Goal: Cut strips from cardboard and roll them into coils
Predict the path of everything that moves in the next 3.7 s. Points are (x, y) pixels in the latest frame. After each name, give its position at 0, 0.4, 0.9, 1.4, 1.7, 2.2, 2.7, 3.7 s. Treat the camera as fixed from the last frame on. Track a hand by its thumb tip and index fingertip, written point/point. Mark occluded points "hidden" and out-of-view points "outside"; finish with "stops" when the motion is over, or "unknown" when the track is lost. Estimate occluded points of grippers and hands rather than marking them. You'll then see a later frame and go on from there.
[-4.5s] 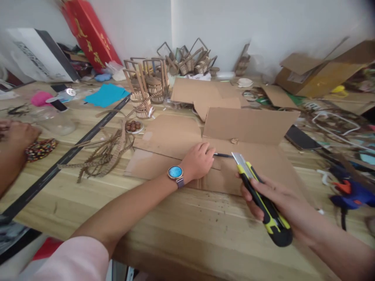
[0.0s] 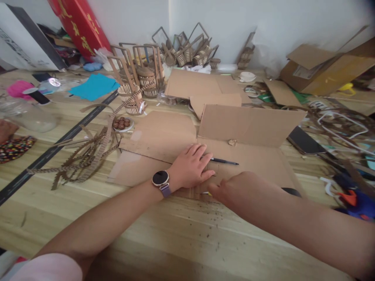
yellow and black utility knife: (212, 194) (219, 194) (230, 196) (231, 201) (224, 203) (228, 206) (238, 210) (251, 216)
black pen: (221, 161) (221, 161) (221, 161) (221, 161) (223, 168) stops
right hand: (232, 191)/(220, 193) (240, 194)/(227, 197) (249, 196)/(240, 200) (246, 201)/(239, 205) (247, 207)/(229, 204) (249, 207)/(237, 209) (255, 209)/(245, 214) (280, 217)/(262, 220)

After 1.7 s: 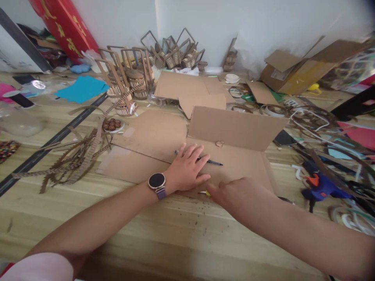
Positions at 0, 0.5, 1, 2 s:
yellow and black utility knife: (211, 194) (215, 195) (223, 198) (235, 202)
right hand: (230, 194)/(216, 194) (232, 195)/(222, 198) (238, 196)/(229, 202) (257, 200)/(243, 205)

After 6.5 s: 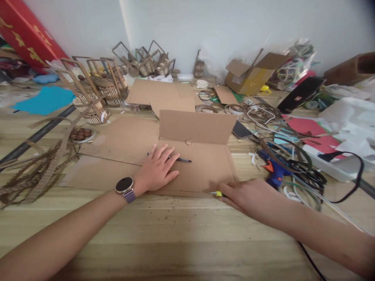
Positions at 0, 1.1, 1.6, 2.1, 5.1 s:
yellow and black utility knife: (223, 195) (248, 197) (265, 198) (283, 198) hidden
left hand: (178, 171)/(179, 156) (177, 172)/(178, 156) (177, 172)/(179, 157) (178, 172)/(178, 156) (133, 182)/(137, 163)
right hand: (221, 196)/(222, 193) (247, 195)/(239, 191) unknown

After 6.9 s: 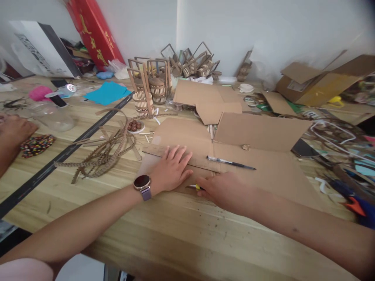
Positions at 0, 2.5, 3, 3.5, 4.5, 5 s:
yellow and black utility knife: (200, 187) hidden (230, 197) (264, 199) (201, 189) (238, 194)

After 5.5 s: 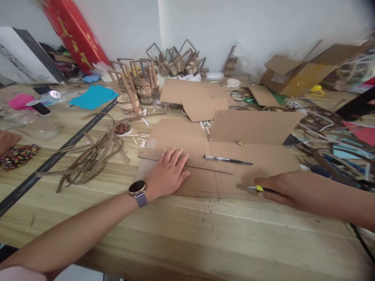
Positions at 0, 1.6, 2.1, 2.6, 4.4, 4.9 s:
yellow and black utility knife: (266, 190) (170, 189) (178, 190) (211, 194) hidden hidden
left hand: (188, 172)/(186, 156) (171, 170)/(173, 155) (171, 171)/(173, 156) (171, 171)/(173, 156) (171, 168)/(176, 154) (171, 168)/(176, 154)
right hand: (252, 185)/(246, 185) (181, 194)/(180, 197) (195, 189)/(186, 196) (216, 193)/(210, 195) unknown

